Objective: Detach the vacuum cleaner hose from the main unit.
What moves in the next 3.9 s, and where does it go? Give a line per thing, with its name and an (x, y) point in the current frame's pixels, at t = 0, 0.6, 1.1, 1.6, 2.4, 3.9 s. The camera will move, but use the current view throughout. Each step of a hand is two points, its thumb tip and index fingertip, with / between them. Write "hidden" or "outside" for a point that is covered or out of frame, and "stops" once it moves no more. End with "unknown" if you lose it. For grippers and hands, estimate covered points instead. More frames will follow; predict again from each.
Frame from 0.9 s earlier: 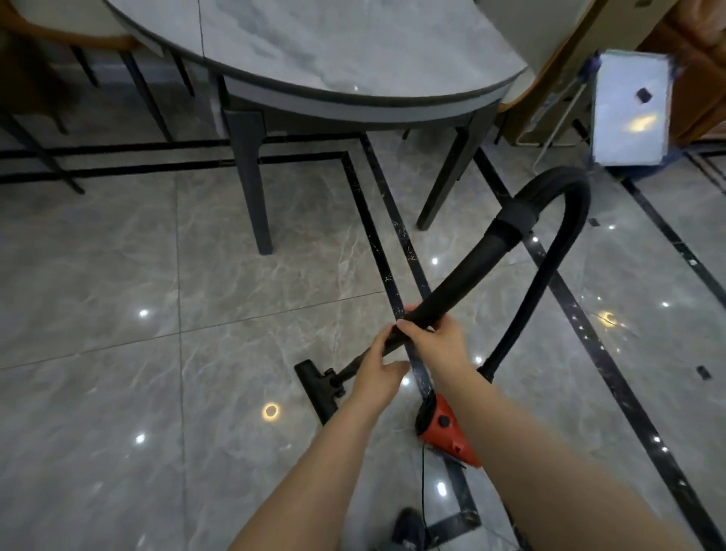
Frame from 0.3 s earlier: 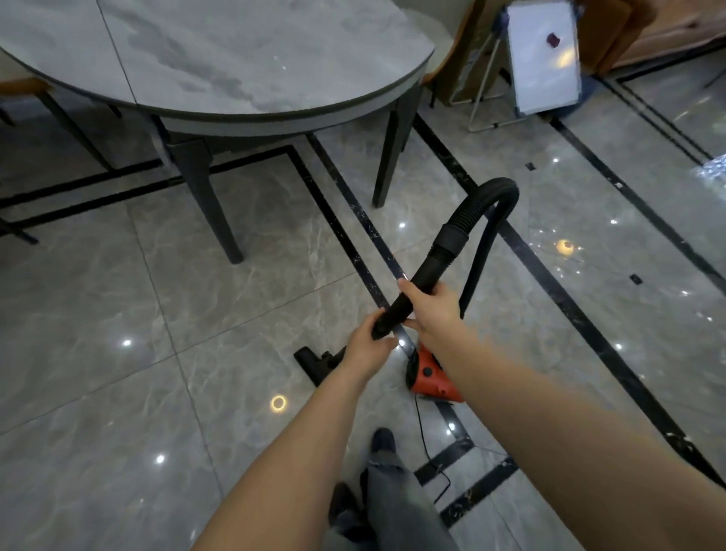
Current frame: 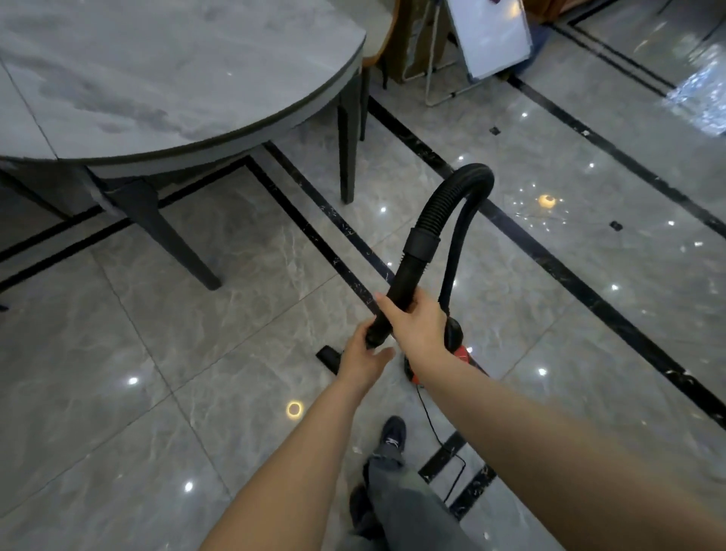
black vacuum hose with wand and floor nozzle: (417, 255) (420, 224) (413, 219) (423, 200) (488, 264) (454, 228)
left hand: (394, 348)/(383, 323) (419, 287)/(420, 265) (399, 284)/(402, 269) (411, 267)/(413, 252) (487, 307)/(447, 290) (464, 255)/(439, 233)
right hand: (377, 292)/(391, 292) (425, 245)/(434, 227) (436, 180)/(440, 141) (444, 199)/(404, 175) (512, 272)/(485, 250) (413, 221)/(412, 226)

